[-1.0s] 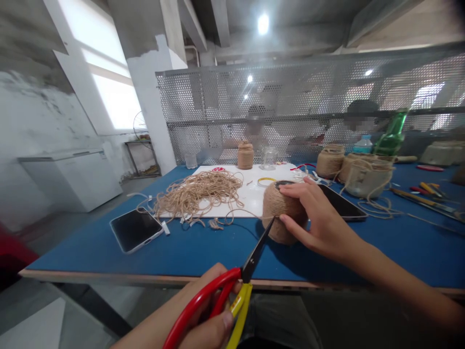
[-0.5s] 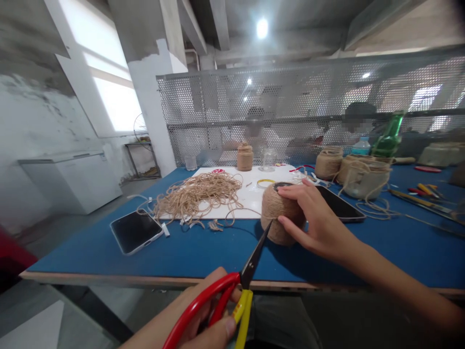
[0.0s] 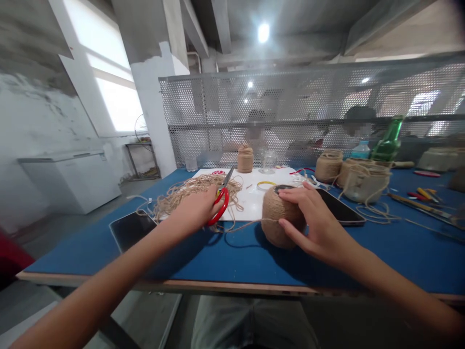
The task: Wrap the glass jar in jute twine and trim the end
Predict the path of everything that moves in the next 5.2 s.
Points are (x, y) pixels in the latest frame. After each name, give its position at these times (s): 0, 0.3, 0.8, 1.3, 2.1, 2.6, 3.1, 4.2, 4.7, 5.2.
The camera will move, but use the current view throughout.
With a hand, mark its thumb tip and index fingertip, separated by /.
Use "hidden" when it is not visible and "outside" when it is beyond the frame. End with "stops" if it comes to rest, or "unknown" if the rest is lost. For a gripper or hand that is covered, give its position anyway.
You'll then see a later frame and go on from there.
twine-wrapped glass jar: (281, 216) (281, 216) (282, 217) (280, 215) (284, 214) (286, 216) (288, 215) (256, 163) stops
thin white tape roll: hidden hidden hidden hidden hidden hidden hidden (274, 190) (273, 186) (271, 180)
left hand: (222, 203)/(216, 198) (239, 191)/(231, 195) (249, 217)/(241, 223) (260, 207)/(264, 195) (270, 214)/(284, 190) (269, 213)/(284, 186) (286, 240)/(277, 179) (258, 169)/(252, 149) (258, 170)/(252, 152) (261, 173)/(265, 173)
right hand: (285, 221)/(279, 198) (285, 220)/(279, 198) (285, 221)/(280, 199) (280, 216)/(277, 202) (281, 215)/(283, 196) (310, 201)/(307, 177) (319, 227)/(323, 196) (277, 190)/(274, 192) (270, 183)/(268, 185) (271, 186)/(272, 190)

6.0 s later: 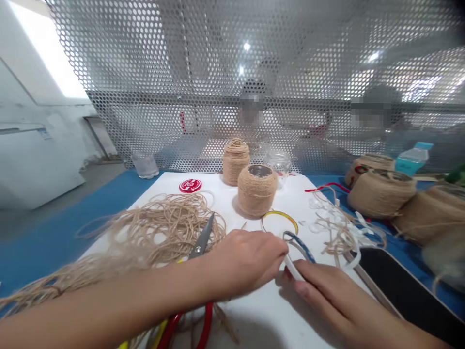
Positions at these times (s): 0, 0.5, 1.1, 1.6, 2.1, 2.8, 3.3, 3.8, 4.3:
thin white tape roll: (299, 258) (302, 254) (296, 255) (296, 261) (296, 264) (291, 251) stops
small strip of white tape: hidden hidden hidden hidden hidden (255, 206) (251, 206) (258, 220) (259, 221)
left hand: (280, 260)/(282, 256) (280, 261)/(279, 260) (280, 278)/(281, 282) (290, 314)/(282, 308) (282, 323)/(277, 320) (252, 208)/(248, 212) (247, 205)/(248, 196) (258, 220)/(260, 210) (254, 223)/(261, 213)
right hand: (293, 281)/(292, 294) (287, 281)/(288, 291) (297, 275)/(299, 296) (304, 282)/(304, 304) (312, 273)/(306, 294) (302, 265)/(291, 264) (276, 207)/(268, 205) (267, 224)/(264, 228) (270, 222)/(263, 228)

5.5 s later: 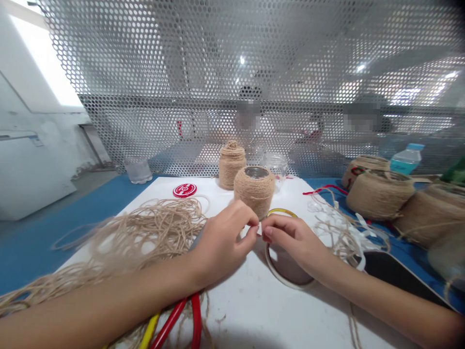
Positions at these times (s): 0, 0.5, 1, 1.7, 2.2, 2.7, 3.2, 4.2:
left hand: (253, 228)/(256, 231) (256, 234)/(264, 235) (256, 235)/(266, 237) (256, 228)/(257, 233) (257, 223)/(257, 227) (260, 231)/(261, 226) (259, 232)/(259, 228) (264, 237)/(265, 241)
right hand: (265, 229)/(263, 239) (265, 225)/(264, 237) (265, 227)/(267, 239) (266, 236)/(265, 243) (266, 232)/(266, 240) (267, 230)/(267, 238) (267, 228)/(264, 235) (269, 238)/(274, 245)

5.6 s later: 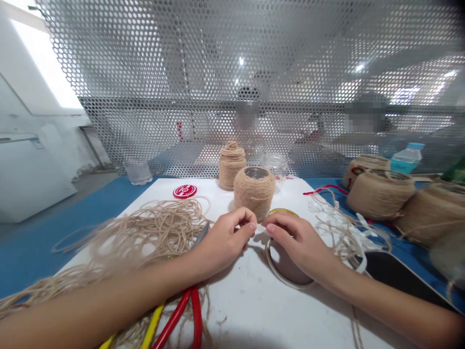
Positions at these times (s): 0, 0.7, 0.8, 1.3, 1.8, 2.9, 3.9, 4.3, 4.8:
small strip of white tape: (259, 226) (264, 234) (263, 233) (263, 232) (263, 236) (264, 233) (261, 227) stops
left hand: (256, 225)/(254, 233) (260, 237)/(258, 239) (260, 236)/(258, 238) (259, 235)/(258, 237) (260, 241)/(258, 241) (260, 235)/(260, 236) (257, 227)/(260, 228) (255, 226)/(258, 228) (251, 224)/(253, 228)
right hand: (268, 227)/(265, 237) (267, 235)/(270, 246) (266, 234)/(268, 245) (266, 235)/(263, 242) (268, 239)/(268, 248) (269, 233)/(269, 242) (271, 232)/(258, 232) (269, 232)/(257, 232) (272, 229)/(263, 232)

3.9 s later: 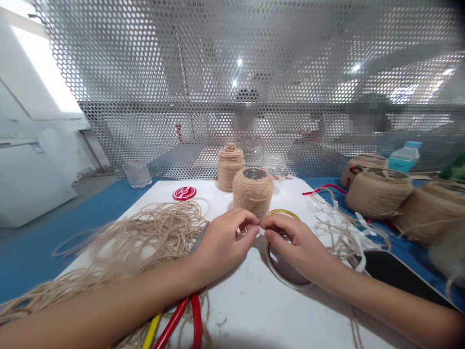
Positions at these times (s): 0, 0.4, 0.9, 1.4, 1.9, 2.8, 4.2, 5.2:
small strip of white tape: (259, 228) (259, 230) (257, 228) (246, 208) hidden hidden hidden hidden
left hand: (255, 228)/(258, 229) (253, 227)/(256, 229) (249, 225)/(252, 229) (244, 207)/(245, 211) (245, 200)/(245, 205) (246, 201)/(243, 209) (247, 201)/(248, 202) (245, 202)/(246, 204)
right hand: (269, 233)/(257, 233) (268, 232)/(255, 233) (270, 230)/(262, 233) (269, 229)/(260, 229) (267, 204)/(252, 178) (256, 201)/(249, 180) (255, 201)/(248, 181) (267, 201)/(251, 179)

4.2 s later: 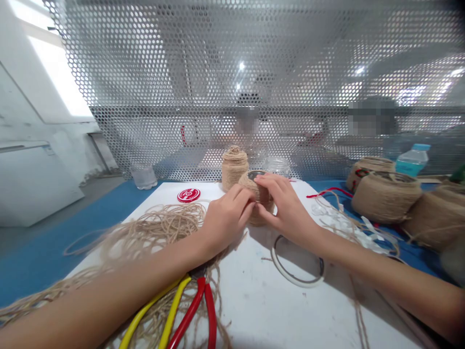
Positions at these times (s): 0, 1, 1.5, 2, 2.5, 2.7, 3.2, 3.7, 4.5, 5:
left hand: (252, 204)/(252, 205) (250, 205)/(251, 207) (251, 204)/(250, 205) (250, 202)/(246, 201) (251, 201)/(255, 177) (251, 201)/(255, 177) (253, 201)/(256, 178) (252, 201)/(256, 178) (257, 213)/(245, 173) (244, 175)/(235, 181)
right hand: (260, 203)/(253, 184) (272, 204)/(256, 182) (271, 204)/(256, 181) (271, 203)/(255, 182) (263, 203)/(253, 184) (261, 202)/(254, 184) (263, 202)/(254, 183) (260, 201)/(254, 184) (259, 216)/(276, 171) (268, 187)/(267, 191)

